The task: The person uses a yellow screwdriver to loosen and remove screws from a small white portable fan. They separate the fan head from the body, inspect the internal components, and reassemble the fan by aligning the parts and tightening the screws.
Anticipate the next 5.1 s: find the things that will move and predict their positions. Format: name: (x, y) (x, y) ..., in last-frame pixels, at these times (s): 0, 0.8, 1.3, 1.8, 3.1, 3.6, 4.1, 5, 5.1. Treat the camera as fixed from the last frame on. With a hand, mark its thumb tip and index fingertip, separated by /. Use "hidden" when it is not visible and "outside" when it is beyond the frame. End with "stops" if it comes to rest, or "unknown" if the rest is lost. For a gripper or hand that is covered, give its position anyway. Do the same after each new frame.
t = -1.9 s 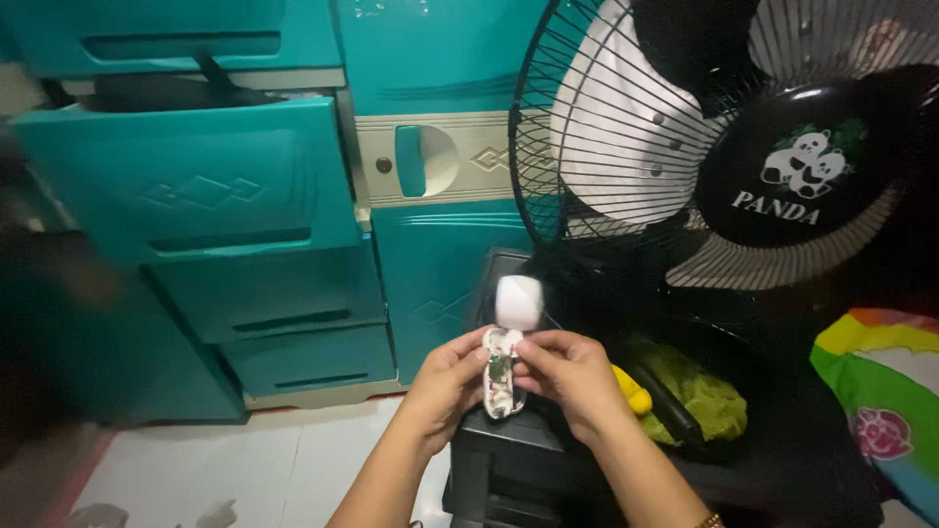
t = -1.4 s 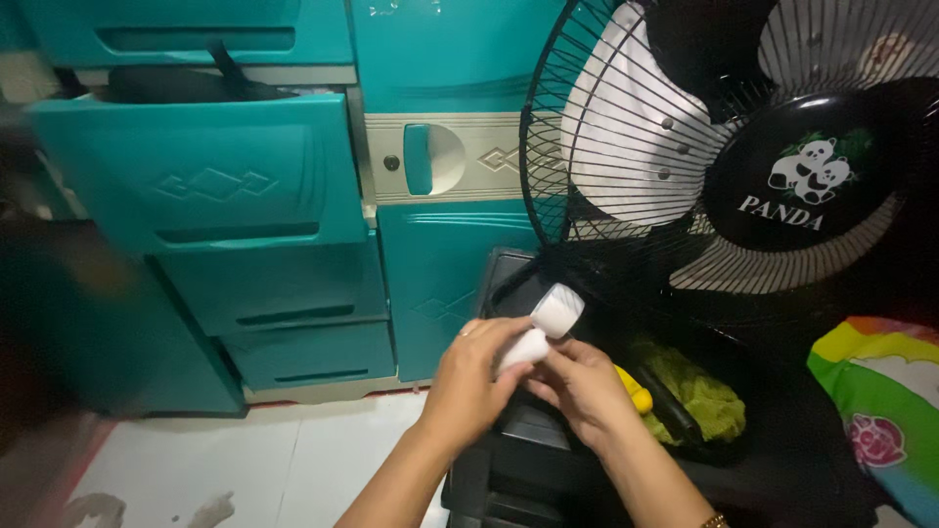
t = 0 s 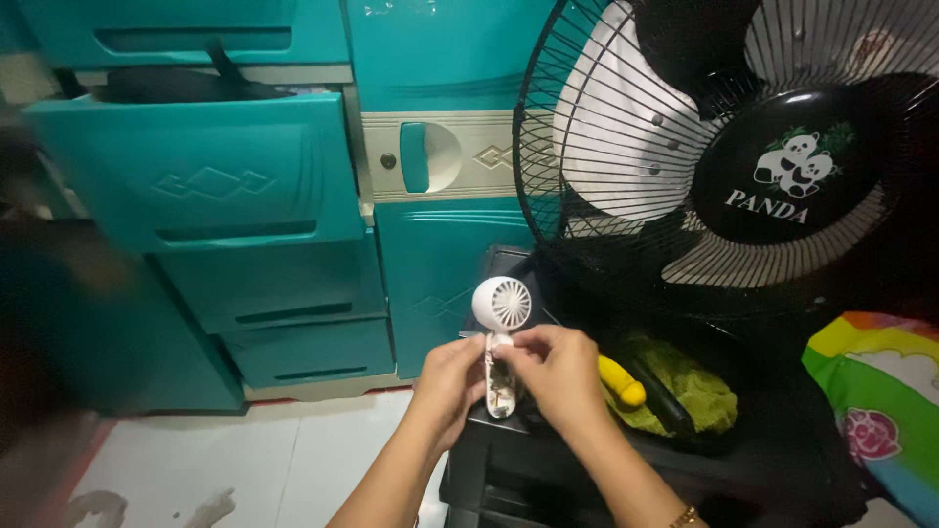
small white portable fan: (500, 345) (483, 343) (474, 336) (443, 318) (465, 333) (463, 341) (394, 324) (436, 322) (453, 330)
white fan casing half with blue battery: hidden hidden (500, 377) (519, 340) (522, 350) (510, 362) (445, 331) (485, 331) (502, 337)
left hand: (481, 337)/(502, 344) (490, 344)/(497, 341) (475, 328)/(488, 327) (435, 309)/(452, 307) (464, 331)/(475, 325) (462, 332)/(480, 335) (375, 314)/(404, 312) (439, 318)/(451, 312) (455, 326)/(469, 321)
right hand: (502, 350)/(513, 345) (501, 367)/(495, 343) (527, 389)/(500, 355) (535, 330)/(526, 339) (512, 343)/(504, 322) (505, 342)/(501, 325) (446, 329)/(447, 289) (491, 334)/(500, 277) (505, 335)/(514, 289)

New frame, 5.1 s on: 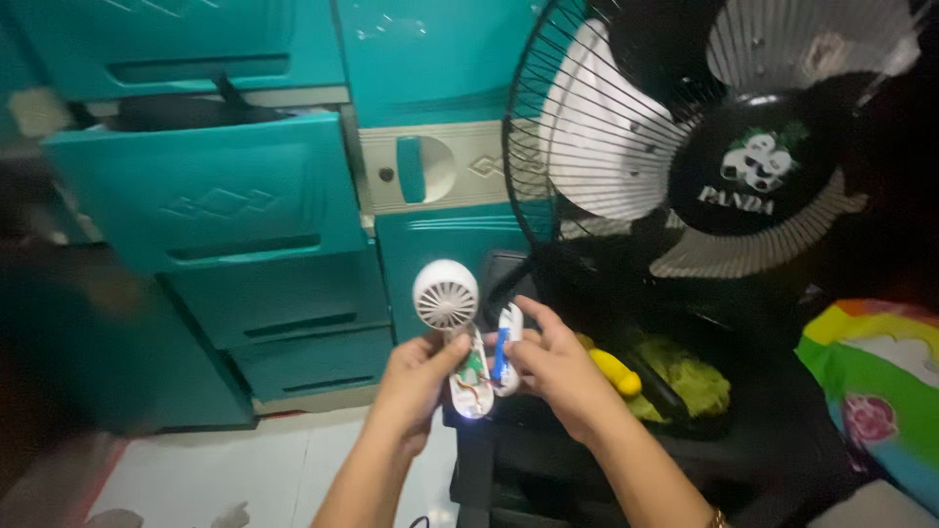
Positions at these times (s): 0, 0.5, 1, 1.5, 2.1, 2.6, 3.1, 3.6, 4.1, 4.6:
small white portable fan: (461, 343) (489, 374) (493, 379) (480, 384) (468, 376) stops
white fan casing half with blue battery: (508, 349) (513, 399) (498, 393) stops
yellow screwdriver: (610, 368) (610, 368) (610, 368) (610, 368) (586, 357) (553, 356) (560, 352) (543, 350) (546, 351) (581, 332)
left hand: (463, 339)/(475, 335) (490, 373)/(497, 382) (494, 376)/(499, 385) (494, 380)/(500, 383) (472, 372)/(474, 381) stops
right hand: (510, 348)/(517, 304) (516, 394)/(519, 354) (500, 364)/(511, 361) (470, 379)/(468, 304) (596, 373)/(611, 356) (569, 392)/(575, 344) (565, 379)/(570, 351) (558, 383)/(559, 353) (568, 382)/(560, 352) (582, 369)/(591, 337)

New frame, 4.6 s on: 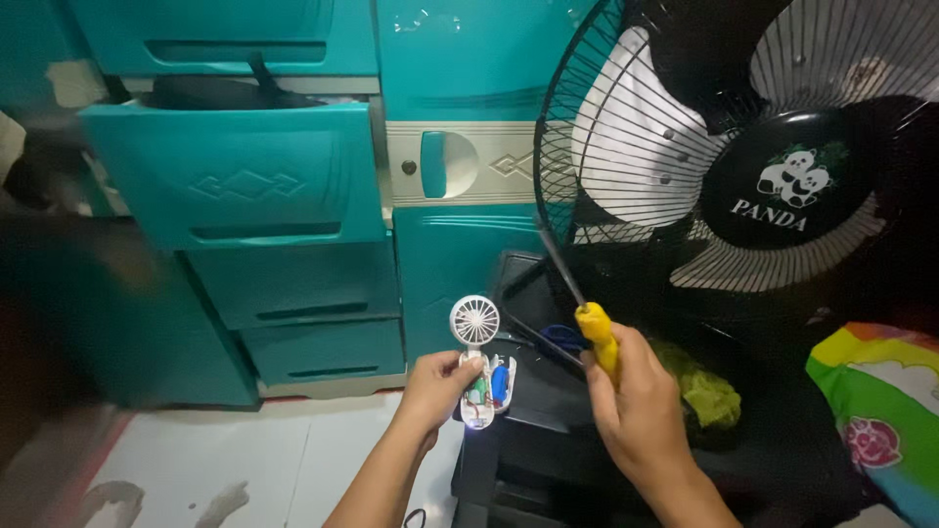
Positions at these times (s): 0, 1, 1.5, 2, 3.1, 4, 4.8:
small white portable fan: (475, 364) (477, 362) (470, 365) (474, 361) (490, 331) (491, 302) (500, 314)
white fan casing half with blue battery: (502, 383) (502, 383) (502, 383) (502, 383) (500, 395) (518, 366) (518, 339)
yellow screwdriver: (594, 326) (566, 323) (543, 339) (571, 323) (586, 343) (613, 374) (613, 374)
left hand: (480, 362)/(485, 371) (480, 363)/(485, 372) (478, 358)/(484, 362) (479, 359)/(484, 368) (495, 331)/(496, 336) (496, 301)/(502, 293) (504, 315)/(509, 304)
right hand: (591, 363)/(600, 330) (564, 357)/(574, 336) (556, 367)/(560, 337) (569, 353)/(577, 327) (604, 360)/(611, 346) (550, 338)/(518, 349) (541, 346)/(537, 306)

